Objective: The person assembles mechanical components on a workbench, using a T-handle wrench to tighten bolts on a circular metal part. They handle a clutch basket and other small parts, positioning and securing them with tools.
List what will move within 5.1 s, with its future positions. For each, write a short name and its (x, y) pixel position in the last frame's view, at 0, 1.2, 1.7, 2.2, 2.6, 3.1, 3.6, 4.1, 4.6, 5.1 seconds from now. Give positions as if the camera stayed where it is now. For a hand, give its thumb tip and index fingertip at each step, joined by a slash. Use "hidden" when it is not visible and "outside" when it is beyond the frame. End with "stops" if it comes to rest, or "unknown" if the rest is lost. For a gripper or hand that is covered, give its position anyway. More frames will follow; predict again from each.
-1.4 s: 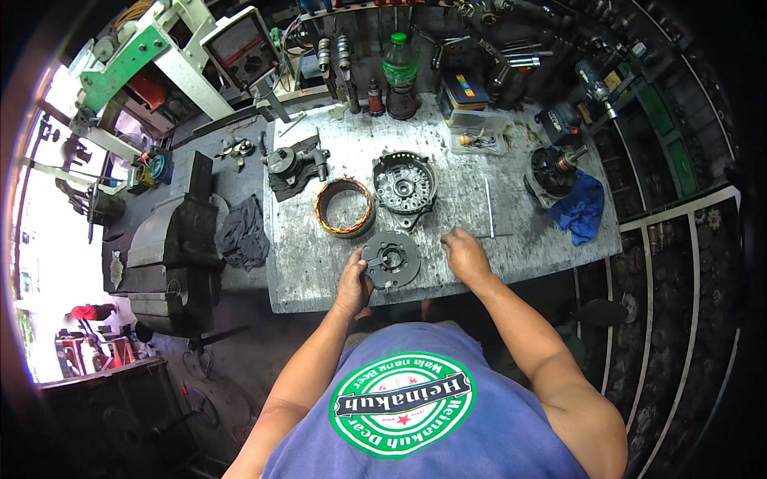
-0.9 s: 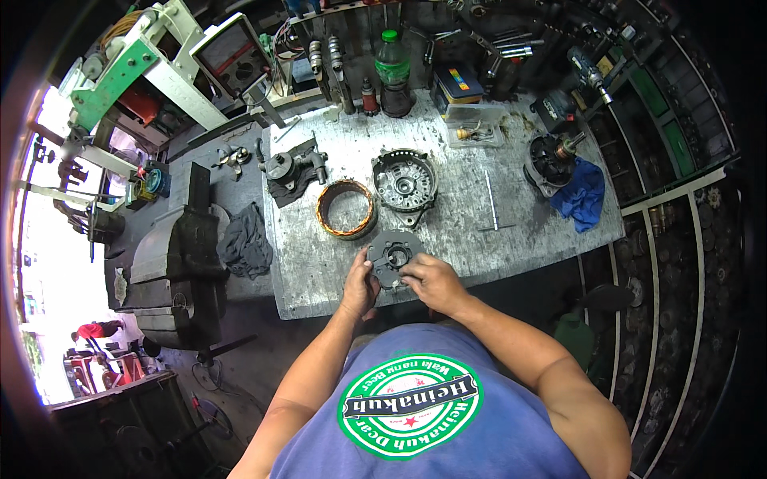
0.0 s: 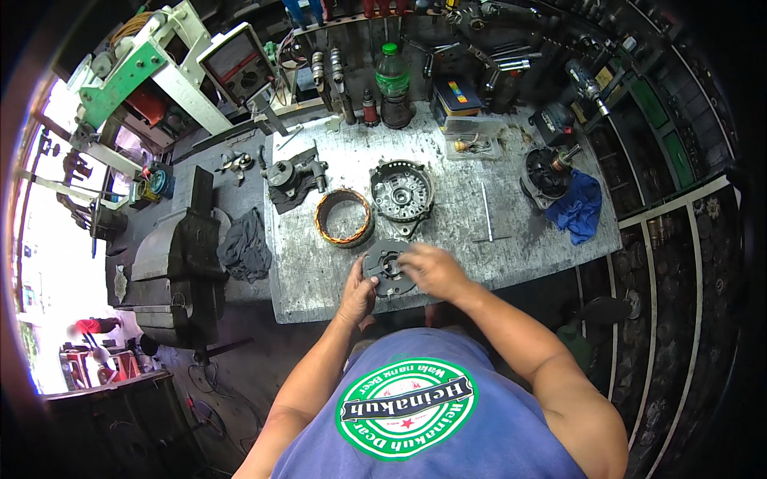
steel T-handle wrench: (488, 217) (417, 267) (409, 270) (411, 255) (400, 255) (388, 256) (410, 250) (405, 249) stops
left hand: (371, 276)/(372, 251) (369, 275)/(372, 241) (373, 273)/(373, 242) (369, 272)/(372, 242) (360, 271)/(365, 245) (361, 273)/(361, 248) (372, 271)/(368, 246) (375, 270)/(374, 247) (386, 274)/(374, 240) (387, 273)/(380, 240)
right hand: (409, 268)/(402, 258) (440, 274)/(433, 259) (437, 278)/(426, 264) (415, 268)/(392, 254) (378, 266)/(383, 259) (381, 265)/(378, 256) (391, 259)/(391, 256) (397, 255)/(397, 253) (397, 260)/(399, 234) (425, 270)/(421, 250)

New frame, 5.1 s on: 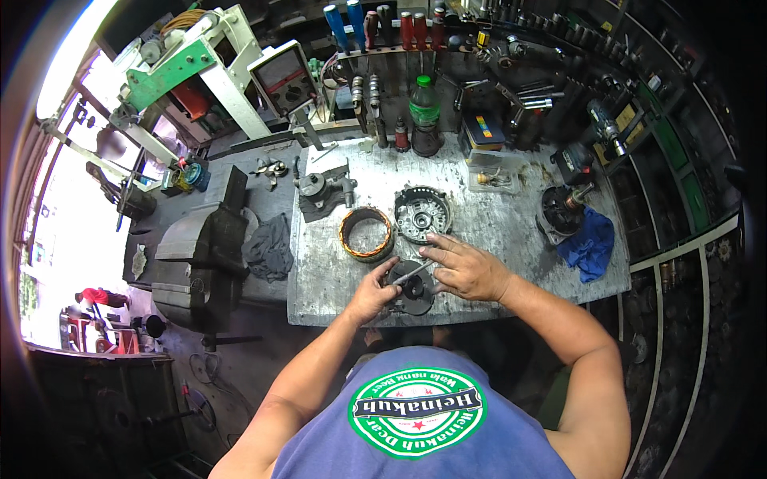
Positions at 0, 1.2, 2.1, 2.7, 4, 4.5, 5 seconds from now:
round grey alternator rectifier plate: (410, 287) (404, 272) (402, 276) (394, 285) (378, 301) stops
steel T-handle wrench: (416, 271) (439, 290) (425, 288) (480, 256) (486, 261) stops
left hand: (399, 290)/(397, 259) (406, 289)/(396, 250) (399, 287)/(391, 250) (381, 286)/(375, 259) (363, 299)/(364, 285) stops
right hand: (435, 290)/(433, 271) (466, 283)/(456, 276) (438, 293)/(441, 291) (491, 275)/(492, 262) (491, 197)/(499, 199) (492, 198)/(501, 202) (512, 194)/(511, 193)

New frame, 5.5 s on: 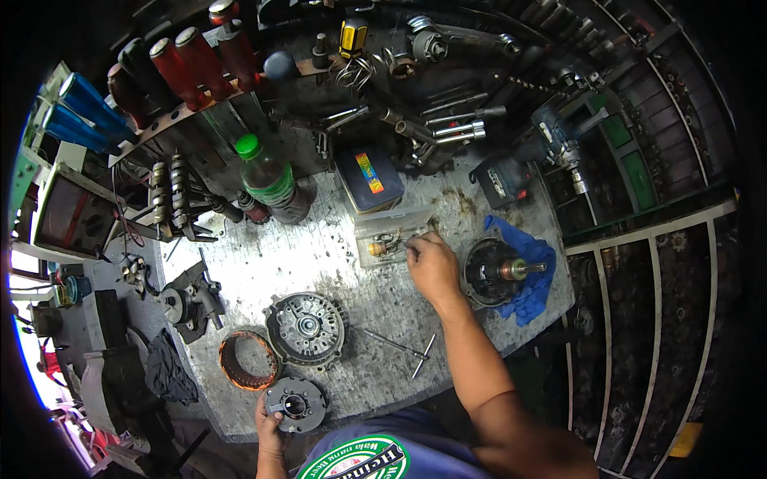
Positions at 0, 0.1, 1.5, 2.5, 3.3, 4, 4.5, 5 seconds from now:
round grey alternator rectifier plate: (295, 405) (296, 405) (296, 393) (297, 388) (300, 383) (300, 381) (300, 380) (298, 388)
small yellowish part: (376, 249) (376, 249) (373, 238) (400, 285) stops
left hand: (280, 414)/(276, 386) (279, 415)/(274, 387) (280, 405)/(273, 377) (281, 401)/(270, 373) (283, 402)/(276, 366) (281, 399)/(275, 367) (282, 397)/(275, 365) (287, 397)/(281, 374)
right hand: (410, 249)/(410, 241) (401, 255)/(399, 248) (376, 242)/(383, 229) (381, 249)/(379, 242) (313, 413)/(307, 406) (311, 416)/(304, 409) (344, 389)/(339, 380) (407, 347)/(406, 335)

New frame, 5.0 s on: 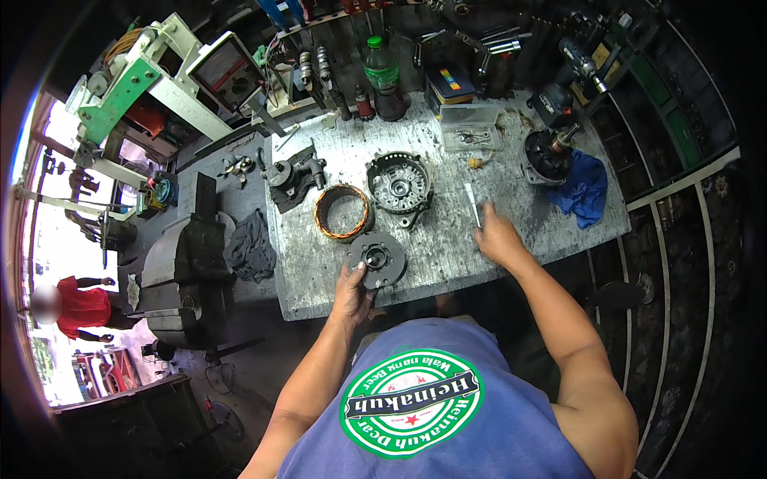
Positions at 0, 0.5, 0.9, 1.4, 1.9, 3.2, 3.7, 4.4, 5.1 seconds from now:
round grey alternator rectifier plate: (378, 260) (376, 260) (377, 257) (376, 257) (376, 257) (383, 252) (384, 249) (393, 246) (393, 240)
steel T-handle wrench: (475, 210) (431, 262) (406, 258) (395, 258) (391, 258) (389, 258) (393, 263) (415, 270) (417, 268)
left hand: (366, 262)/(363, 248) (367, 263)/(363, 252) (369, 261)/(364, 249) (368, 261)/(363, 251) (367, 262)/(364, 253) (375, 256)/(368, 245) (376, 252)/(369, 242) (393, 246)/(365, 244) (392, 241)/(371, 234)
right hand: (481, 228)/(480, 220) (420, 265)/(414, 264) (394, 273)/(391, 270) (386, 272)/(388, 265) (385, 281)/(384, 267) (397, 268)/(388, 246) (403, 251)/(399, 231) (435, 249)/(425, 227) (450, 257)/(429, 241)

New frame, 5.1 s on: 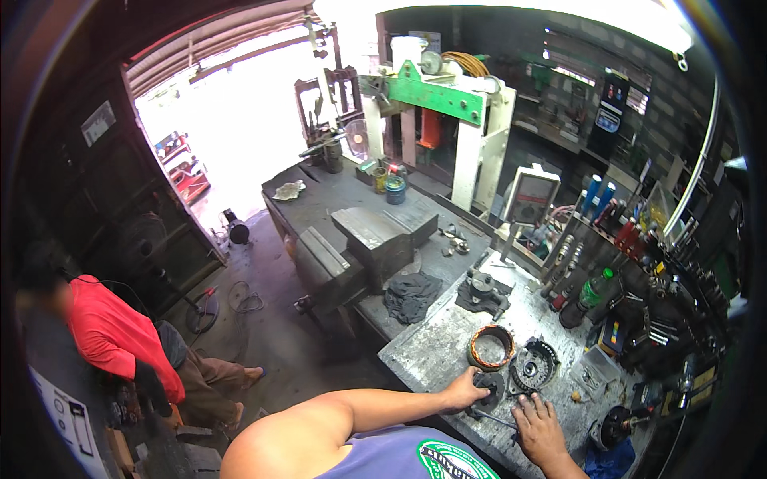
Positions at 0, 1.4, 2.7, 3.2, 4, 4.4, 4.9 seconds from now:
round grey alternator rectifier plate: (487, 390) (475, 391) (507, 428) (490, 433) (482, 367) (481, 347) (477, 352)
steel T-handle wrench: (497, 419) (479, 414) (554, 419) stops
copper-wound stator ring: (491, 347) (491, 347) (493, 346) (476, 362) (467, 378) stops
left hand: (487, 390)/(479, 373) (478, 382)/(471, 367) (475, 379)/(487, 354) (450, 365)/(459, 366) (471, 349)/(473, 348) (470, 329)/(474, 323) (471, 340)/(472, 332)
right hand: (513, 432)/(516, 412) (482, 428)/(487, 429) (523, 442)/(512, 428) (495, 450)/(497, 432) (509, 367)/(492, 370) (495, 357)/(496, 357) (490, 366)/(493, 370)

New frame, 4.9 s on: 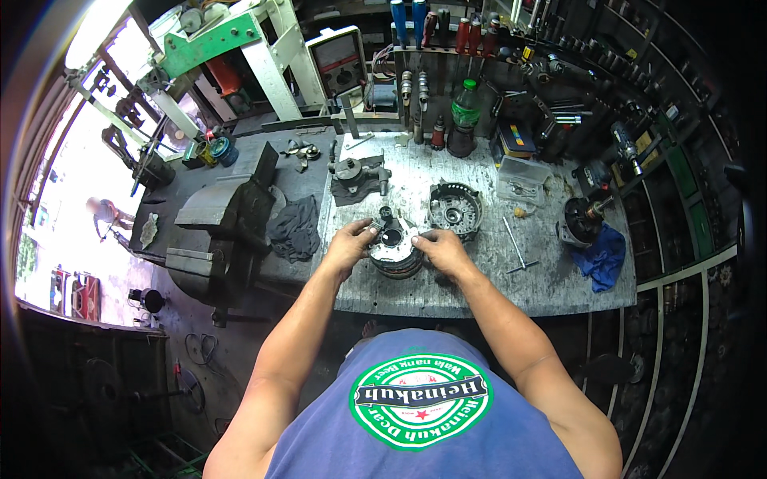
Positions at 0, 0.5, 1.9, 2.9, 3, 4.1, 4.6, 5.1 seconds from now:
left hand: (375, 229)/(373, 221) (377, 231)/(375, 220) (376, 236)/(373, 221) (398, 275)/(395, 252) stops
right hand: (413, 240)/(419, 241) (414, 244)/(420, 244) (417, 243)/(420, 246) (417, 255)/(416, 254) (417, 255)/(416, 254) (411, 269)/(416, 260) (412, 269)/(415, 260) (416, 265)/(418, 254)

